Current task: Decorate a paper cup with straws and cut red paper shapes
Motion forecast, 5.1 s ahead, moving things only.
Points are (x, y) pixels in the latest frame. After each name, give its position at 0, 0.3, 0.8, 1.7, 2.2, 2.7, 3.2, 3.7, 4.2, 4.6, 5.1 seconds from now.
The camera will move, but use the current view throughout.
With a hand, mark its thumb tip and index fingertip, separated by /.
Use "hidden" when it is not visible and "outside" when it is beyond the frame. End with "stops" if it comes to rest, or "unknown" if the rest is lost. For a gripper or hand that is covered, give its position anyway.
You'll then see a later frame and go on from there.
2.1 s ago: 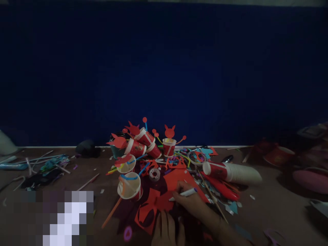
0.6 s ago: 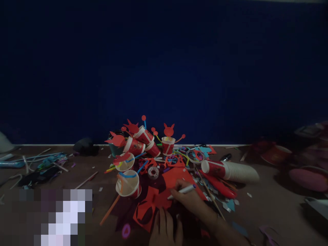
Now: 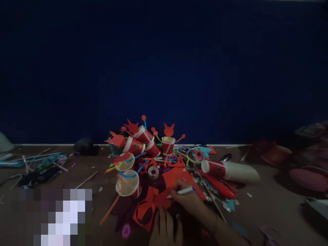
white pen with purple end: (182, 192) (182, 191) (184, 193) (183, 191) (187, 186) (192, 183) (191, 185) (183, 195) (182, 195) (181, 193) (180, 191)
right hand: (172, 190)/(176, 194) (171, 190)/(176, 194) (174, 195)/(178, 195) (173, 192)/(177, 194) (176, 179)/(182, 187) (181, 174)/(185, 183) (177, 180)/(182, 186) (174, 196)/(177, 197) (174, 196)/(176, 196) (170, 192)/(174, 194) (168, 188)/(173, 192)

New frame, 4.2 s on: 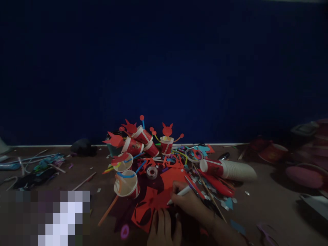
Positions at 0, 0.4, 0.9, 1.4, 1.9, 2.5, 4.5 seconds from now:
white pen with purple end: (180, 194) (180, 192) (179, 191) (178, 189) (180, 191) (182, 192) (190, 182)
right hand: (172, 196)/(175, 196) (169, 191)/(173, 194) (167, 188)/(172, 192) (167, 186)/(173, 191) (169, 188)/(174, 191) (174, 193)/(177, 192) (178, 174)/(182, 182)

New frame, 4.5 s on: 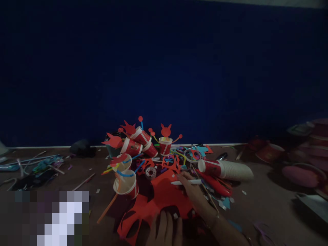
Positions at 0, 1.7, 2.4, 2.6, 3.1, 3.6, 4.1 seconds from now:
white pen with purple end: (188, 182) (181, 193) (180, 192) (180, 190) (181, 190) (182, 191) (183, 192)
red paper sheet with cutouts: (159, 202) (151, 203) stops
left hand: (172, 230)/(178, 217) (171, 237)/(169, 216) (171, 238)/(170, 216) (171, 238)/(170, 215) (171, 232)/(169, 216) (168, 228)/(170, 216) (172, 234)/(169, 215)
right hand: (177, 174)/(180, 183) (171, 194)/(177, 196) (169, 191)/(174, 193) (170, 189)/(175, 192) (170, 187)/(175, 191) (172, 189)/(178, 192) (175, 195)/(178, 194)

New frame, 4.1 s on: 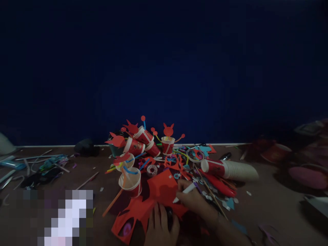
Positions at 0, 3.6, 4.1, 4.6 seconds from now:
white pen with purple end: (186, 192) (156, 218) (156, 214) (169, 198)
white marker with black print: hidden outside outside (22, 158)
right hand: (178, 194)/(181, 193) (138, 207)/(138, 213) (139, 209)/(141, 210) (160, 197)/(161, 185)

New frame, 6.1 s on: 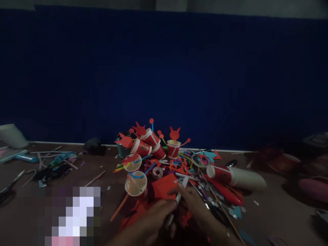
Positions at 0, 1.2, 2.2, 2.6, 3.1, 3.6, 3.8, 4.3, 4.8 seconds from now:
white marker with black print: (177, 199) (192, 189) (189, 194) (190, 193) (190, 191) (190, 191) (191, 192) stops
left hand: (177, 198)/(182, 210) (165, 228)/(167, 211) (166, 230)/(168, 210) (166, 230)/(167, 210) (166, 230)/(166, 210) (170, 230)/(166, 210) stops
right hand: (176, 182)/(170, 199) (178, 184)/(182, 192) (178, 195)/(184, 198) (177, 193)/(183, 197) (176, 188)/(183, 195) (177, 187)/(183, 194) (178, 189)/(183, 195) (181, 194)/(187, 195) (183, 197)/(186, 197)

